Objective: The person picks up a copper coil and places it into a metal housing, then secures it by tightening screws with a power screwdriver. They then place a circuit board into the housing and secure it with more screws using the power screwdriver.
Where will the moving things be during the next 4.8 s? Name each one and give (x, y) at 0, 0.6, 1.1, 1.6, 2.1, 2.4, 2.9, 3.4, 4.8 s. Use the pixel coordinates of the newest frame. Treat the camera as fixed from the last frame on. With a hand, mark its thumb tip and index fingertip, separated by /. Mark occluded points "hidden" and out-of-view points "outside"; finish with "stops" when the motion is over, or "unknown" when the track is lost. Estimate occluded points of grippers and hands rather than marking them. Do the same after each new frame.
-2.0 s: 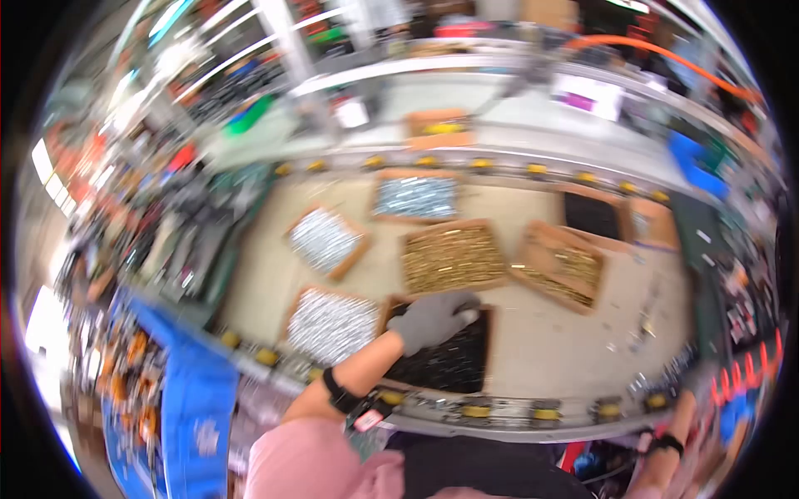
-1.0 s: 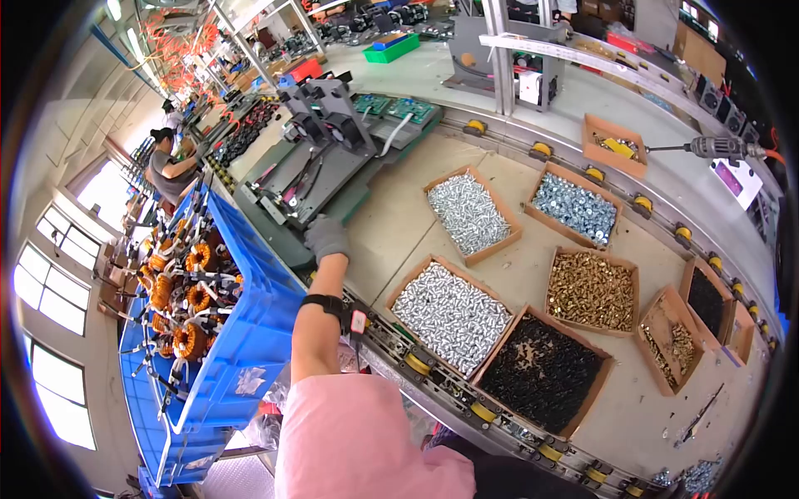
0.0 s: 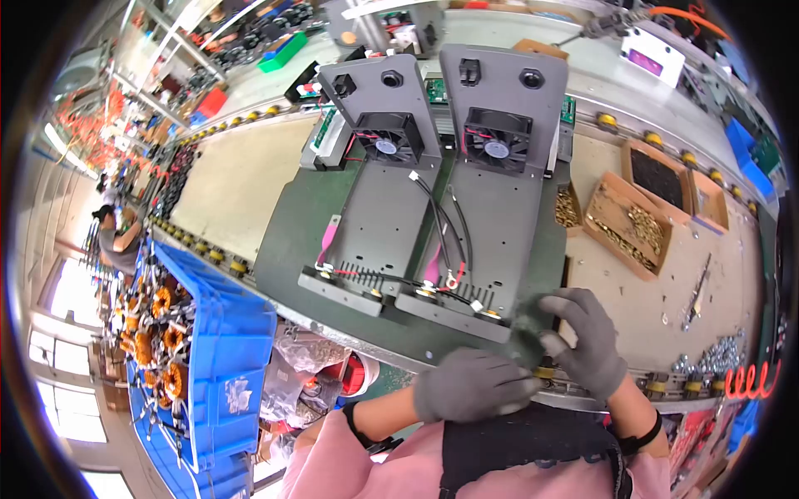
green pallet tray: (412, 237) (490, 262) stops
grey metal housing with fan: (489, 200) (599, 229) (591, 233) (591, 231) (593, 241) (590, 243) (579, 238) (594, 235) (590, 232)
grey metal housing with fan: (381, 200) (468, 209) (463, 214) (473, 223) (443, 196) stops
left hand: (517, 400)/(527, 385) (457, 343)/(449, 325) (496, 284)/(489, 286) (450, 198)/(458, 195) (371, 214)/(352, 169) (552, 270)/(569, 248) (569, 285)/(554, 267) (619, 221)/(611, 235) (203, 340)/(208, 318)
right hand: (542, 337)/(550, 304) (588, 358)/(588, 341) (582, 360)/(582, 343) (586, 355)/(588, 343) (589, 372)/(592, 348) (585, 373)/(594, 346) (580, 375)/(592, 349) (684, 327)/(683, 322) (611, 285)/(600, 262)

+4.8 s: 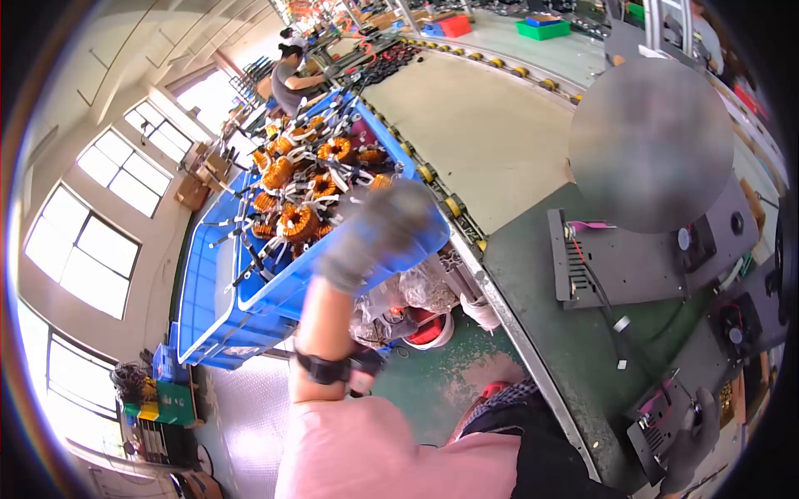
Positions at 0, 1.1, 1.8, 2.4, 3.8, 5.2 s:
copper coil with leads: hidden (216, 111) (716, 204) (738, 247) (678, 348) (640, 350)
left hand: (414, 218)/(424, 200) (219, 113)/(225, 97) (712, 171)/(720, 172) (690, 193)/(711, 206) (693, 383)/(685, 324) (642, 373)/(629, 322)
right hand: (693, 416)/(702, 394) (707, 422)/(719, 399) (740, 404)/(748, 378) unknown

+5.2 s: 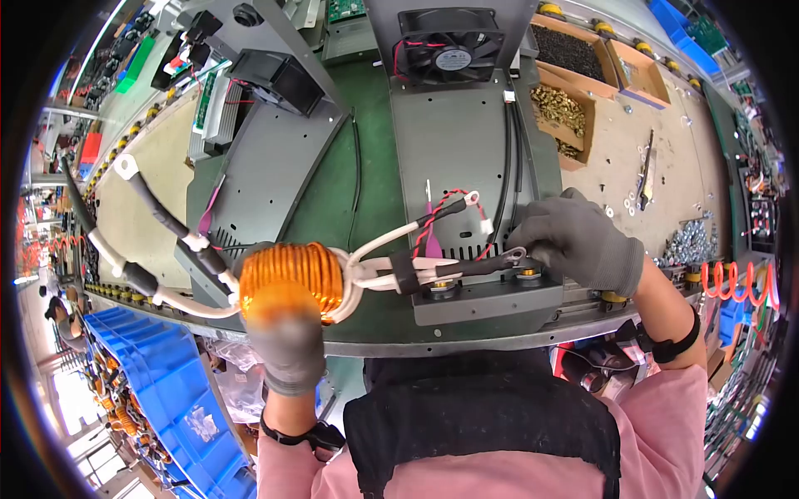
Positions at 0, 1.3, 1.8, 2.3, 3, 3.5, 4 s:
copper coil with leads: (292, 282) (286, 269) (275, 261) (300, 281) (307, 299) (307, 305) (302, 311)
left hand: (294, 321)/(271, 259) (284, 303)/(264, 254) (275, 301)/(257, 237) (323, 302)/(293, 270) (300, 337)/(268, 272) (312, 335)/(276, 278) (288, 346)/(248, 275)
right hand: (539, 253)/(520, 247) (529, 246)/(503, 237) (542, 232)/(518, 214) (536, 259)/(520, 250) (540, 255)/(520, 253) (519, 256)/(530, 253) (527, 265)/(525, 258)

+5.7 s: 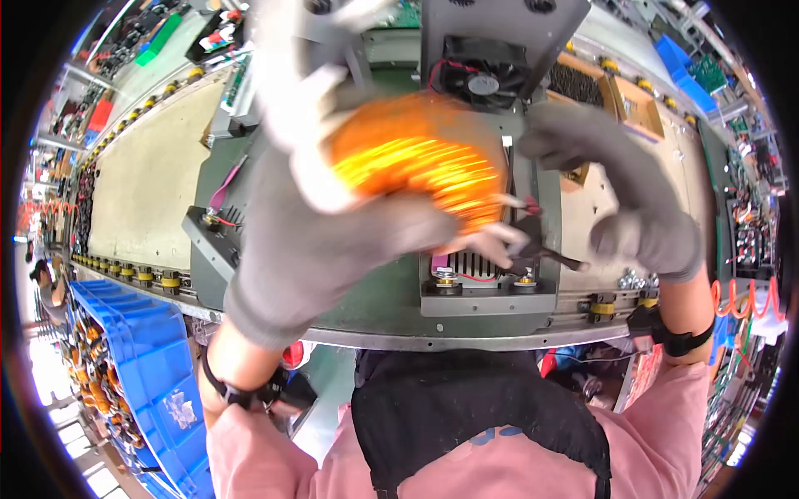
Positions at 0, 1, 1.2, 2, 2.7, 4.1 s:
grey metal housing with fan: (487, 156) (487, 156) (487, 156) (487, 156) (487, 156) (555, 122)
copper coil with leads: (418, 162) (550, 241) (503, 238) (534, 246) (536, 247) (550, 194)
left hand: (445, 226)/(417, 140) (436, 343)/(438, 322) (448, 381)/(463, 343) (497, 271)/(519, 220) (511, 274)/(518, 228) (503, 231)/(518, 187)
right hand: (570, 235)/(544, 152) (552, 257)/(549, 230) (542, 254)/(547, 241) (618, 214)/(552, 190) (587, 319)/(576, 263) (652, 227)/(660, 198)

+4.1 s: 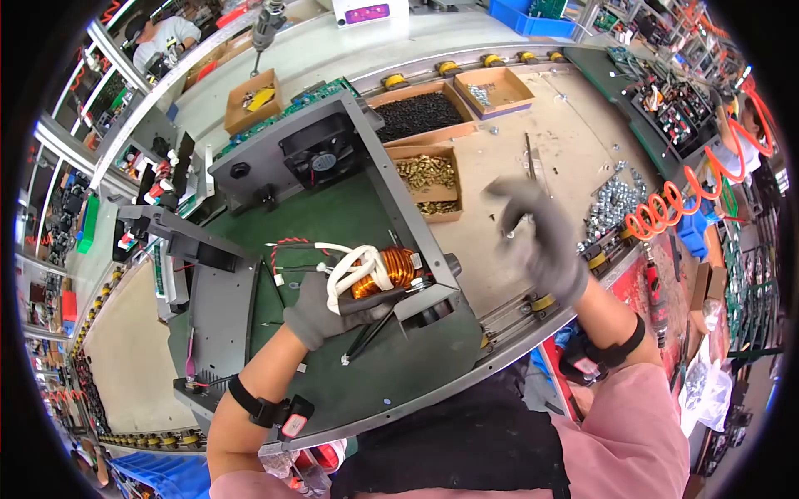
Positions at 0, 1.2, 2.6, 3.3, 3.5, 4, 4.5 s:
green pallet tray: (312, 287) (419, 282) (367, 286) stops
grey metal housing with fan: (368, 200) (506, 137) stops
grey metal housing with fan: (212, 293) (341, 227) (314, 247) stops
copper coil with leads: (385, 271) (533, 193) stops
black cable with white connector: (281, 293) (281, 293) (255, 317) (286, 329) (293, 332) (294, 330) (287, 352)
left hand: (381, 310)/(379, 266) (365, 282)/(366, 268) (258, 326)/(264, 312) outside/(192, 494) outside unknown
right hand: (498, 235)/(493, 201) (535, 292)/(531, 260) (306, 331)/(284, 307) (267, 373)/(253, 363) (273, 350)/(254, 339) (275, 344)/(254, 329) (259, 365)/(238, 347)

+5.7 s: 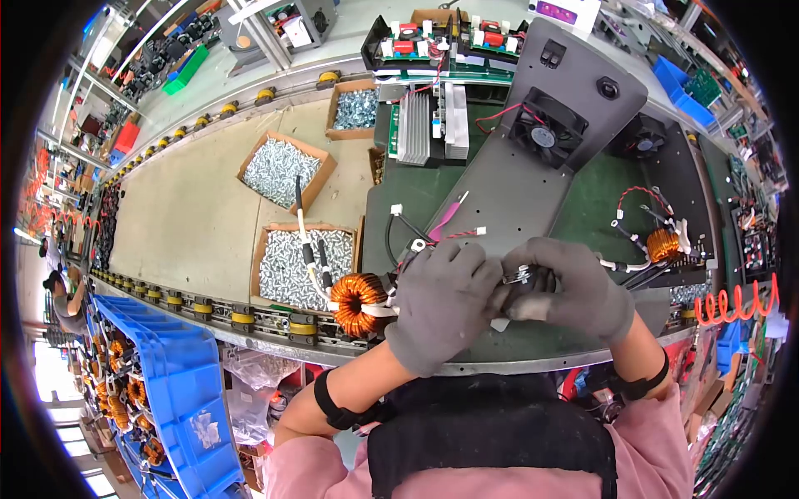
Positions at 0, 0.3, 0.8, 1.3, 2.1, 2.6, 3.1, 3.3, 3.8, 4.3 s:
grey metal housing with fan: (518, 181) (518, 181) (518, 181) (518, 181) (530, 223) stops
copper coil with leads: (358, 304) (356, 302) (386, 326) (328, 200) (434, 246) (415, 277) (409, 286) (406, 289) (407, 289) (430, 277)
black cable with white connector: (406, 231) (395, 274) (424, 280) (426, 276) (498, 285) (495, 289) (497, 293) stops
left hand: (496, 292)/(492, 274) (354, 275)/(318, 248) (394, 344)/(342, 280) (244, 203)/(177, 176) (412, 241)/(342, 200) (396, 278)/(338, 229) (393, 289)/(330, 240) (392, 292)/(330, 244) (392, 290)/(329, 241) (402, 276)/(350, 206)
right hand: (518, 296)/(515, 278) (516, 291)/(509, 273) (536, 302)/(533, 282) (512, 239)/(515, 217) (551, 325)/(543, 305) (544, 324)/(537, 315) (532, 323)/(538, 311) (535, 326)/(537, 312) (542, 321)/(543, 310) (598, 275)/(592, 266)

